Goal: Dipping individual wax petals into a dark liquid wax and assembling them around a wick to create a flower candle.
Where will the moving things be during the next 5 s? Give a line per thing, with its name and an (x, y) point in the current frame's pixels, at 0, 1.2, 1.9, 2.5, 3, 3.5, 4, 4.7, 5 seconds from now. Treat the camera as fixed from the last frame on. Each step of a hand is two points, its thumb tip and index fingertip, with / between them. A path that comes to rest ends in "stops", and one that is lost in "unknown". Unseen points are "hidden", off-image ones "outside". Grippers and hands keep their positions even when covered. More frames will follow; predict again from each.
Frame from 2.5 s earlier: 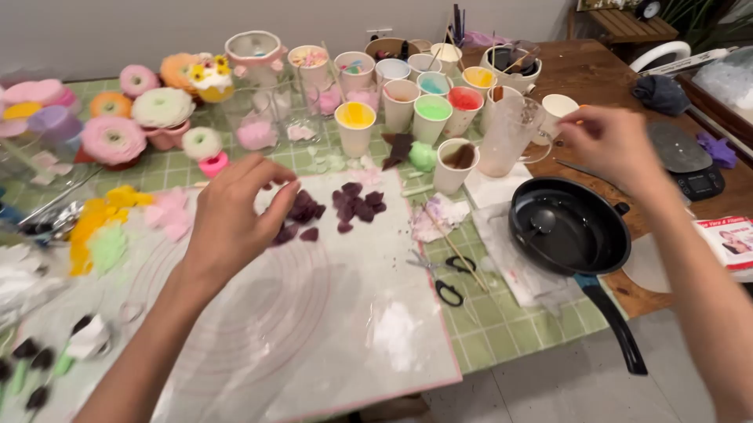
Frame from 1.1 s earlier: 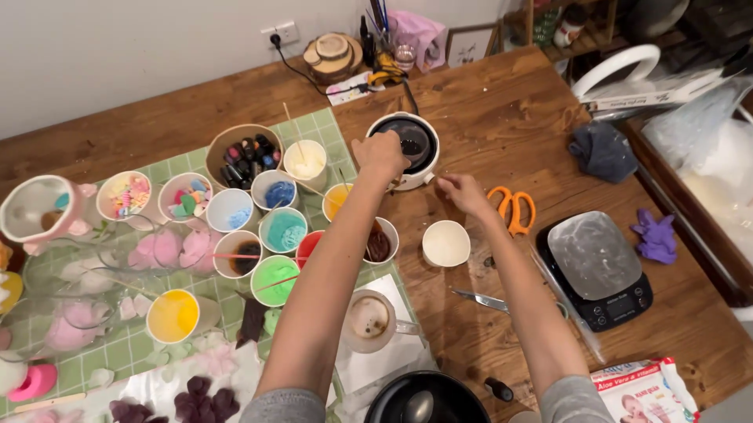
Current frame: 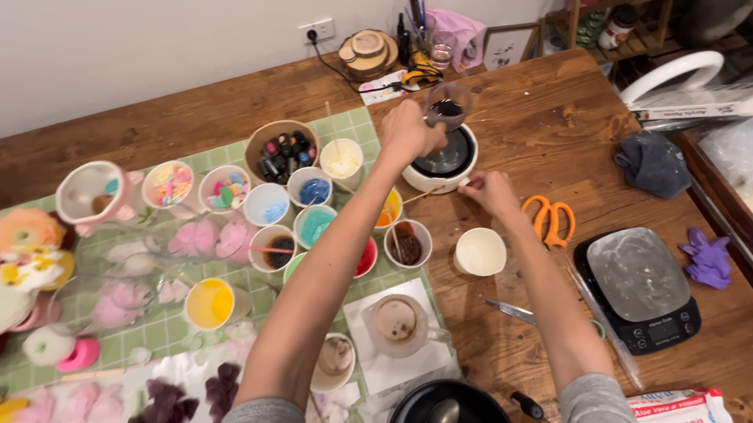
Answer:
small wax ladle with wooden handle: (447, 106) (292, 235) (312, 158) (320, 270) stops
dark purple flower candle with wick: hidden (213, 229) (213, 229) (213, 229) (265, 211) (310, 245) (353, 258) (377, 257) (375, 260)
purple wax petal: hidden hidden hidden hidden hidden hidden (345, 231) (361, 215) (367, 210)
left hand: (445, 135)/(422, 133) (354, 230)/(340, 234) (414, 164)/(395, 169) (262, 185)/(266, 182) (287, 223)/(278, 195) (323, 260)/(322, 220) (335, 256)/(337, 224) (319, 238)/(321, 234) (349, 231)/(357, 214)
right hand: (461, 188)/(469, 184) (406, 240)/(415, 230) (435, 183)/(446, 171) (436, 230)/(452, 236) (388, 253)/(391, 250) (355, 252)/(335, 252) (372, 243)/(346, 244) (393, 239)/(373, 242) (391, 244)/(372, 246)

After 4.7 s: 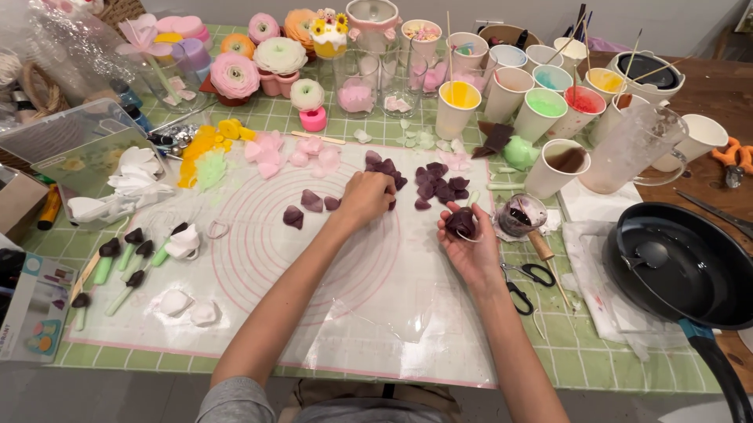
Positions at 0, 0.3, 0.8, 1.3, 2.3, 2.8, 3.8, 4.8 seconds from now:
purple wax petal: (443, 175) (448, 169) (454, 162) (463, 171) (486, 196) hidden hidden hidden
left hand: (388, 198)/(390, 193) (421, 192)/(431, 174) (453, 165)/(456, 155) (521, 201)/(526, 202) (479, 191)/(482, 193) (457, 216)/(458, 214) (445, 226)/(458, 220) (451, 226)/(466, 211)

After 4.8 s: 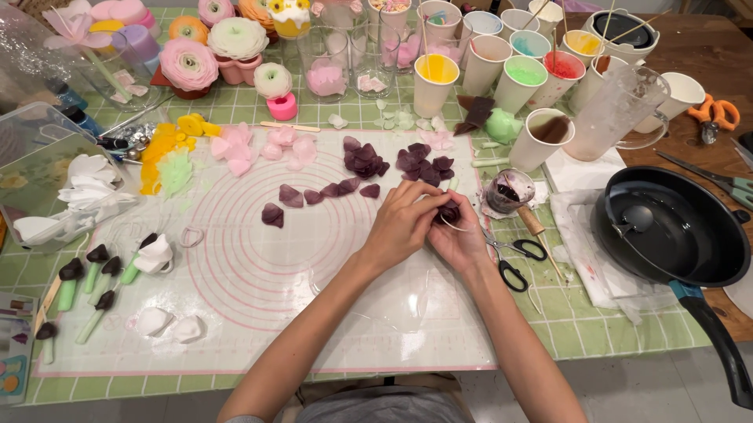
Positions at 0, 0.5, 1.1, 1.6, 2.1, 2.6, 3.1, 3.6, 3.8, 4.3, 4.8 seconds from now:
dark purple flower candle with wick: (448, 211) (450, 212) (459, 208) (454, 209) (436, 202) (438, 206) (444, 210) (450, 213) stops
left hand: (433, 213)/(447, 197) (436, 219)/(448, 200) (401, 173)/(403, 174) (415, 175)/(411, 169) (517, 175)/(520, 173) (513, 177)/(516, 182) (467, 160)/(472, 160) (441, 209)/(450, 203) (436, 213)/(448, 206) (438, 214)/(449, 205) (432, 210)/(445, 185)

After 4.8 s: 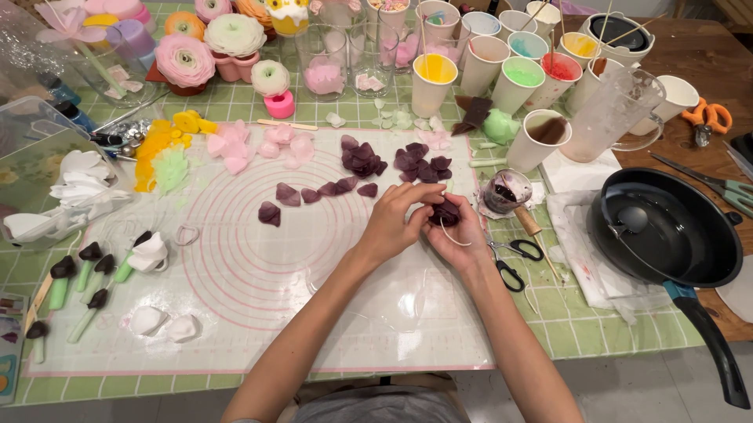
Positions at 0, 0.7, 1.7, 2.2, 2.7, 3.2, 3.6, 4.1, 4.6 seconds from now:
purple wax petal: hidden hidden (518, 167) (502, 171) (486, 174) (469, 178) hidden hidden hidden
left hand: (426, 210)/(439, 186) (435, 158)/(445, 151) (514, 162)/(526, 152) (508, 182)/(515, 182) (505, 177)/(509, 178) (465, 175)/(469, 172) (449, 205)/(454, 199) (433, 211)/(451, 204) (436, 210)/(449, 198)
right hand: (449, 192)/(441, 195) (464, 188)/(449, 194) (453, 197)/(440, 194) stops

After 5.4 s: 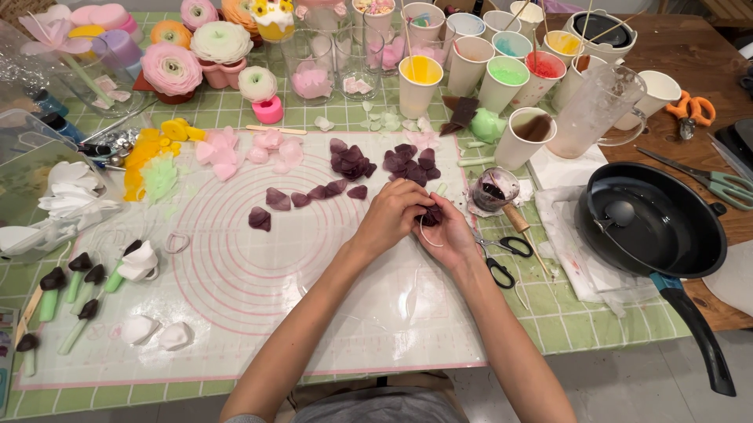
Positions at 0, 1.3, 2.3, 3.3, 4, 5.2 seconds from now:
left hand: (420, 211)/(430, 201) (423, 212)/(432, 201) (401, 184)/(409, 177) (427, 136)/(428, 132) (491, 176)/(496, 177) (429, 199)/(433, 196)

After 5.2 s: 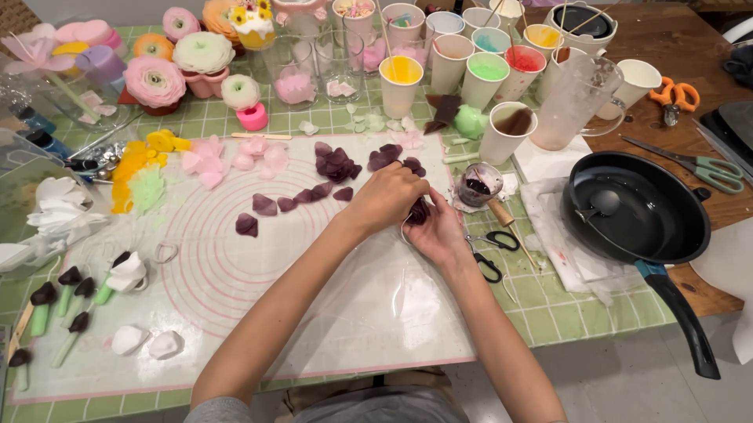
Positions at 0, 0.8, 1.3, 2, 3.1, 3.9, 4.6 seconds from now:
left hand: (413, 199)/(417, 196) (412, 209)/(421, 206) (406, 202)/(420, 185) (400, 191)/(410, 172) (407, 195)/(414, 178) (407, 162)/(414, 157) (445, 156)/(447, 148)

